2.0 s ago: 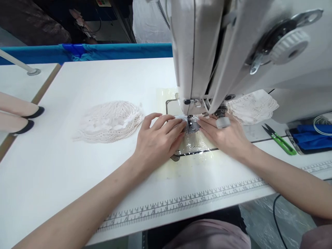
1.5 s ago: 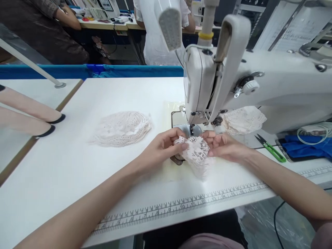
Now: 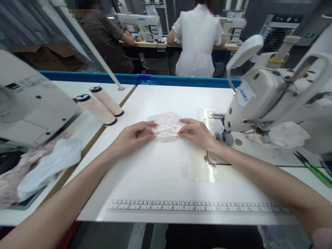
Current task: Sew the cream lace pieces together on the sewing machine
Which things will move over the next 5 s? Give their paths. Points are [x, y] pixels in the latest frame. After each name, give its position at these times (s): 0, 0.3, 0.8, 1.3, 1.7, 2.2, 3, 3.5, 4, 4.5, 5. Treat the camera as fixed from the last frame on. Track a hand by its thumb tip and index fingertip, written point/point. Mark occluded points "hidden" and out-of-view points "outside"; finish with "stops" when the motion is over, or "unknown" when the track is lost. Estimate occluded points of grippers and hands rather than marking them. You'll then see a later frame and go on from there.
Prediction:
cream lace piece: [284, 135] [284, 135] [273, 128] [250, 150] [237, 172] [236, 171] [240, 171] [238, 173] [232, 169] [235, 167] [235, 161]
left hand: [156, 136]/[153, 136] [162, 134]/[163, 127] [187, 138]/[205, 126] [235, 151]/[225, 160] [230, 156]/[222, 160] [225, 151]/[225, 154] [233, 158]/[231, 157] [227, 157]/[237, 162] [225, 156]/[226, 147] [230, 164]/[235, 156] [229, 160]/[235, 149]
right hand: [181, 134]/[177, 135] [197, 145]/[189, 139] [284, 132]/[280, 127] [238, 161]/[234, 162] [237, 158]/[230, 144] [236, 153]/[233, 151] [241, 155]/[235, 155] [243, 172]/[244, 175] [231, 149]/[228, 151] [239, 148]/[237, 142] [241, 150]/[232, 147]

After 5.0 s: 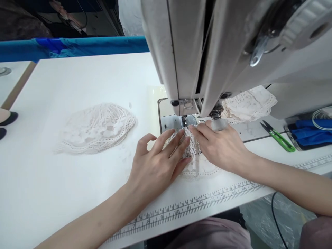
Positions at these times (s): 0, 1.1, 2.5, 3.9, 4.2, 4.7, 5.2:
cream lace piece: [195, 154] [194, 148] [191, 132] [189, 134] [188, 132] [187, 129] [189, 126]
left hand: [187, 155]/[193, 140] [188, 148]/[189, 133] [185, 139]/[178, 149] [181, 148]/[190, 139] [180, 141]/[188, 133] [176, 135]/[182, 133] [184, 131]/[186, 130]
right hand: [203, 138]/[194, 134] [201, 133]/[193, 125] [205, 129]/[195, 130] [204, 135]/[193, 138] [200, 131]/[192, 131] [201, 126]/[191, 128] [198, 120]/[194, 123]

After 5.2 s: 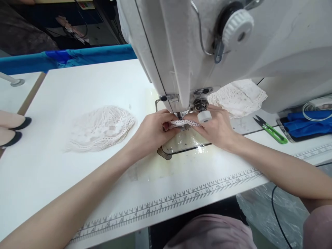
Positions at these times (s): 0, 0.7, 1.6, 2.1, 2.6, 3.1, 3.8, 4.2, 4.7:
cream lace piece: [184, 123] [184, 126] [181, 123] [179, 123] [178, 120] [170, 113] [179, 119] [180, 139] [187, 140]
left hand: [179, 128]/[181, 127] [180, 138]/[182, 137] [177, 135]/[184, 130] [178, 143]/[188, 135] [179, 140]/[184, 132] [179, 138]/[184, 130] [175, 132]/[177, 119] [171, 133]/[174, 128] [183, 144]/[185, 131]
right hand: [191, 117]/[188, 120] [192, 130]/[187, 132] [192, 126]/[188, 130] [194, 131]/[185, 129] [195, 129]/[187, 129] [196, 128]/[189, 129] [196, 128]/[186, 125] [195, 127]/[185, 128] [193, 130]/[189, 129]

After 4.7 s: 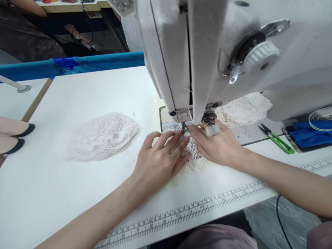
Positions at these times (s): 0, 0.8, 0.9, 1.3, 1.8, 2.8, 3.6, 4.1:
cream lace piece: [192, 149] [191, 145] [191, 145] [188, 140] [187, 142] [186, 138] [184, 133] [180, 128]
left hand: [188, 153]/[190, 140] [192, 154]/[190, 138] [191, 153]/[189, 138] [183, 157]/[187, 155] [181, 156]/[188, 146] [183, 148]/[185, 138] [187, 151]/[186, 137] [187, 155]/[184, 140]
right hand: [198, 139]/[194, 138] [198, 137]/[192, 133] [199, 137]/[192, 134] [193, 161]/[192, 145] [199, 145]/[194, 150] [196, 141]/[190, 142] [197, 139]/[190, 139] [195, 143]/[190, 141]

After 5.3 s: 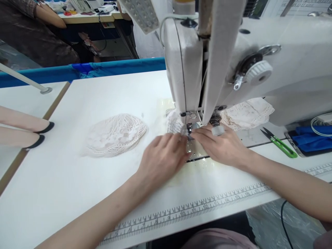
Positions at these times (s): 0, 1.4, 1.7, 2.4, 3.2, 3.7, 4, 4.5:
cream lace piece: [176, 122] [199, 168] [201, 170] [200, 174] [201, 176] [217, 179] [215, 173] [215, 171]
left hand: [192, 155]/[189, 143] [184, 148]/[186, 148] [191, 151]/[190, 151] [186, 152]/[188, 158] [189, 154]/[196, 153] [192, 159]/[192, 161] [191, 157]/[198, 154] [194, 158]/[199, 149]
right hand: [202, 140]/[192, 137] [200, 144]/[195, 138] [200, 147]/[195, 144] [201, 153]/[196, 151] [201, 164]/[203, 165] [198, 151]/[198, 153] [196, 141]/[195, 142] [197, 142]/[196, 132]

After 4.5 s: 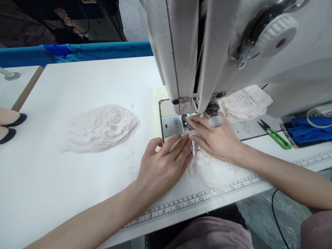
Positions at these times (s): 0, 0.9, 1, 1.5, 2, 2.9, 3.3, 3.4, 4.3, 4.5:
cream lace piece: [211, 165] [201, 151] [202, 151] [202, 151] [198, 142] [190, 125] [192, 128] [190, 127] stops
left hand: [189, 152]/[195, 142] [187, 147]/[192, 136] [188, 146]/[191, 135] [189, 145]/[191, 134] [189, 142]/[190, 130] [184, 128]/[187, 135] [185, 143]/[190, 140] [188, 152]/[192, 142] [188, 146]/[193, 135] [187, 146]/[191, 138]
right hand: [193, 135]/[191, 124] [193, 133]/[194, 126] [193, 132]/[193, 125] [193, 131]/[192, 123] [195, 129]/[195, 120] [196, 131]/[194, 129] [198, 135]/[194, 136] [199, 137]/[194, 140] [197, 133]/[192, 133] [194, 139]/[190, 134]

